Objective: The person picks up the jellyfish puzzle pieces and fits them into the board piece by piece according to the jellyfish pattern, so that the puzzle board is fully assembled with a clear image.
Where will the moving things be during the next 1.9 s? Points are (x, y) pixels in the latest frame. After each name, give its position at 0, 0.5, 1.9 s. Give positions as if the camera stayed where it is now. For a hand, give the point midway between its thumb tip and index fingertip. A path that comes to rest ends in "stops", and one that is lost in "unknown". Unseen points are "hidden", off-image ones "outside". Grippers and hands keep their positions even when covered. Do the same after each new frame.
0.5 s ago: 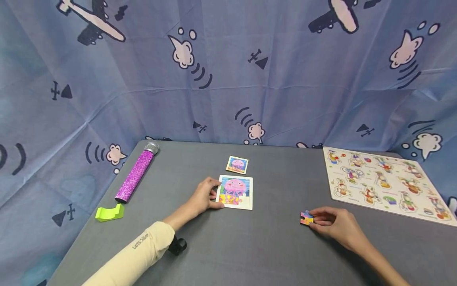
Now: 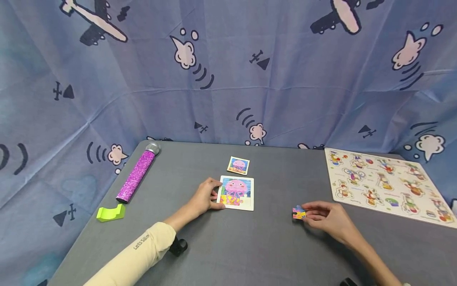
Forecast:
small colorful jigsaw piece: (298, 213) (280, 204) (247, 199)
right hand: (309, 212) (291, 204) (255, 201)

